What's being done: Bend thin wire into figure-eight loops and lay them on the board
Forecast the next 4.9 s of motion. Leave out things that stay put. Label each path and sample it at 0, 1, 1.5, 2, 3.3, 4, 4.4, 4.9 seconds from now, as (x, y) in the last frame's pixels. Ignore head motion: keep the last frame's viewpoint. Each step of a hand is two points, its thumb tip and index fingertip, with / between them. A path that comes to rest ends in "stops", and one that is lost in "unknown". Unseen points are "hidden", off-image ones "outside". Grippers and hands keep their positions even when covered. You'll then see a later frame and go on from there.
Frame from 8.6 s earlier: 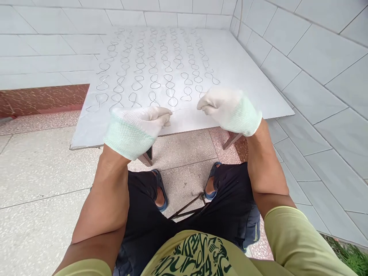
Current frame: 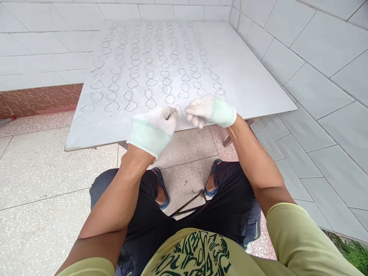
thin metal wire: (181, 110) (179, 112) (175, 107) (172, 113) (175, 109) (173, 110) (174, 108) (175, 107)
right hand: (176, 108)/(188, 119) (176, 109)/(182, 120) (176, 97)/(177, 110) (167, 113)/(172, 121) (177, 111)/(178, 117) (180, 110)/(171, 114) (179, 107)/(180, 117) (181, 107)/(178, 114)

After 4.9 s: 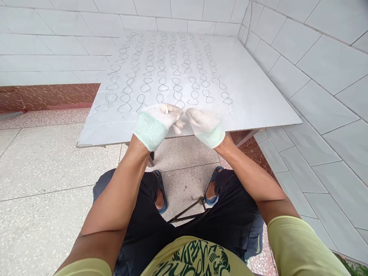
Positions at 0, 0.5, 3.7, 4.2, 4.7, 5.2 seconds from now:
thin metal wire: (185, 112) (181, 109) (188, 119) stops
left hand: (184, 110)/(183, 119) (176, 106)/(176, 117) (178, 119)/(180, 126) (176, 117)/(172, 124) unknown
right hand: (190, 113)/(186, 119) (186, 112)/(183, 112) (187, 117)/(195, 120) (190, 117)/(199, 124) (188, 117)/(194, 123) (188, 116)/(195, 123)

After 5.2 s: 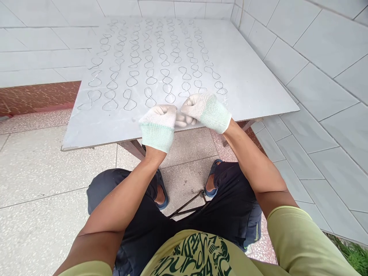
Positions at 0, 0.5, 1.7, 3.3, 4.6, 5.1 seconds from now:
left hand: (182, 98)/(187, 111) (176, 104)/(179, 116) (180, 102)/(178, 112) (174, 104)/(170, 113) (172, 110)/(170, 111) (175, 111)/(166, 111)

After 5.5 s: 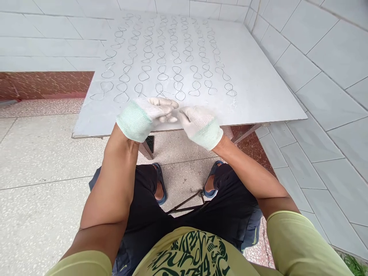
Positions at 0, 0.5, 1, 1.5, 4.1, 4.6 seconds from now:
thin metal wire: (179, 109) (178, 109) (178, 109) (178, 110) (188, 111) (194, 105)
left hand: (177, 109)/(174, 108) (177, 111)/(175, 109) (170, 110)/(169, 108) (180, 105)/(171, 115) (195, 113)/(185, 120) (185, 109)/(182, 118)
right hand: (179, 114)/(176, 117) (185, 116)/(177, 112) (178, 111)/(179, 116) (179, 111)/(182, 125) (179, 97)/(189, 111) (178, 101)/(184, 110)

